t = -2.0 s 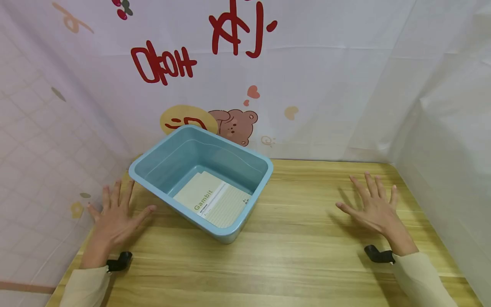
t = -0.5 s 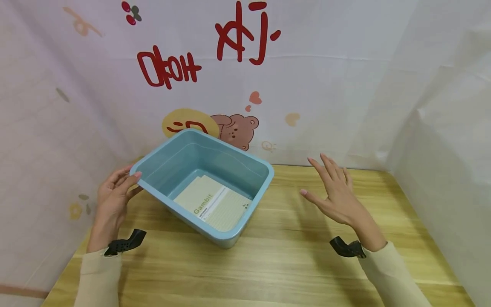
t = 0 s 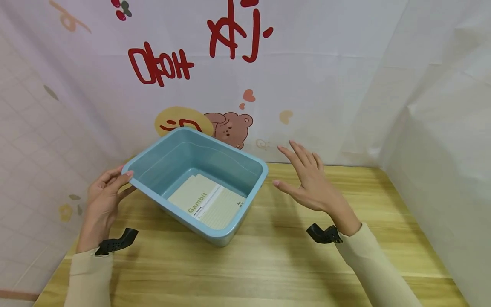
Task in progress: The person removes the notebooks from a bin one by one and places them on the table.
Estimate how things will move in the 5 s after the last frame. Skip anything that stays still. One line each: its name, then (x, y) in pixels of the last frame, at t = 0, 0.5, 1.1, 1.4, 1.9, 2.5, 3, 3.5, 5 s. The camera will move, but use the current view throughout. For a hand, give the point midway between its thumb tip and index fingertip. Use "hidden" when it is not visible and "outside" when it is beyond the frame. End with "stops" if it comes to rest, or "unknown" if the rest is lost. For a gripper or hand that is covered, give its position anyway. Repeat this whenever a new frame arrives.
right hand: (277, 165) (254, 154) (230, 145) (216, 146) (191, 156) (174, 170) (165, 184) (169, 194) (179, 202)

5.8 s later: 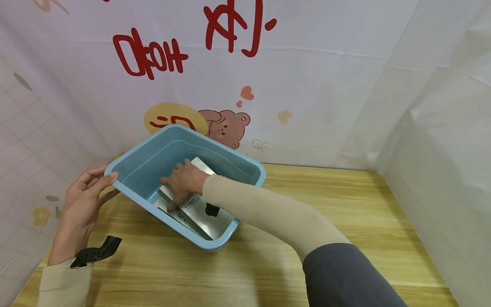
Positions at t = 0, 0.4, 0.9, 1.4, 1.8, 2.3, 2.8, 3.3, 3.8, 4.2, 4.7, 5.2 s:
cream Gambit notebook with dark spine: (200, 206) (196, 198) (187, 183) (202, 186) (212, 181) (255, 149) (297, 155) (304, 171) (297, 194) (288, 201) (284, 192) (284, 192)
right hand: (161, 197) (155, 189) (148, 165) (173, 137) (179, 127) (231, 91) (279, 102) (289, 135) (280, 165) (273, 170) (277, 169) (275, 161)

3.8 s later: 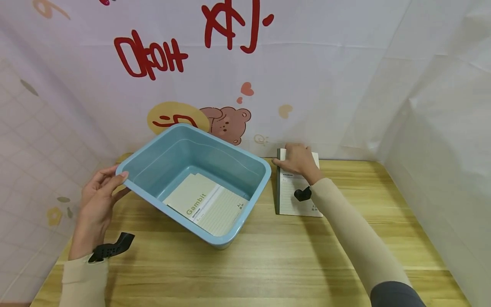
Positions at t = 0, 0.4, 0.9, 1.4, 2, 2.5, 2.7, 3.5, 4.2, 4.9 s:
cream Gambit notebook with dark spine: (298, 183) (289, 191) (287, 182) stops
right hand: (282, 160) (274, 164) (279, 164) (277, 156) (263, 144) (237, 136) (222, 137) (171, 165) (166, 192) (174, 204)

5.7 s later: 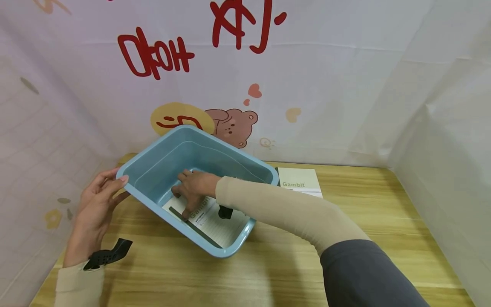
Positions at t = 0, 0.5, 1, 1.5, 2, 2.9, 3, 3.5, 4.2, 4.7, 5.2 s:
cream Gambit notebook with dark spine: (210, 216) (211, 212) (209, 210) (207, 205) (202, 193) (201, 189) (201, 188) (203, 182) (252, 148) (286, 150) (299, 158)
right hand: (180, 210) (175, 207) (176, 207) (173, 200) (166, 181) (168, 166) (169, 164) (163, 158) (215, 108) (263, 115) (286, 126)

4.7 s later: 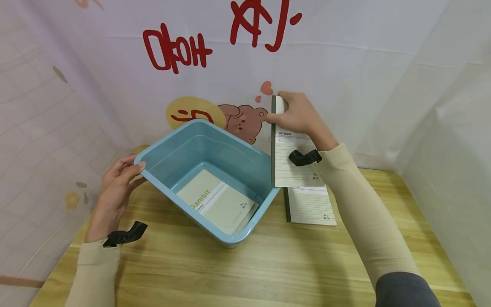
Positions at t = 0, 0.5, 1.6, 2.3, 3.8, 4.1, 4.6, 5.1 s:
cream Gambit notebook with dark spine: (297, 144) (308, 154) (337, 185) (354, 197) stops
right hand: (274, 112) (295, 124) (317, 157) (332, 170) (293, 148) (281, 140) (253, 134) (224, 142)

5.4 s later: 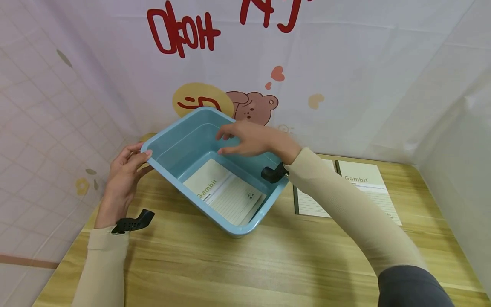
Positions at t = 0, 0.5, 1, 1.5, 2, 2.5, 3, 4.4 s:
right hand: (217, 148) (212, 163) (194, 169) (187, 182) (192, 190) (193, 187) (194, 187) (200, 188)

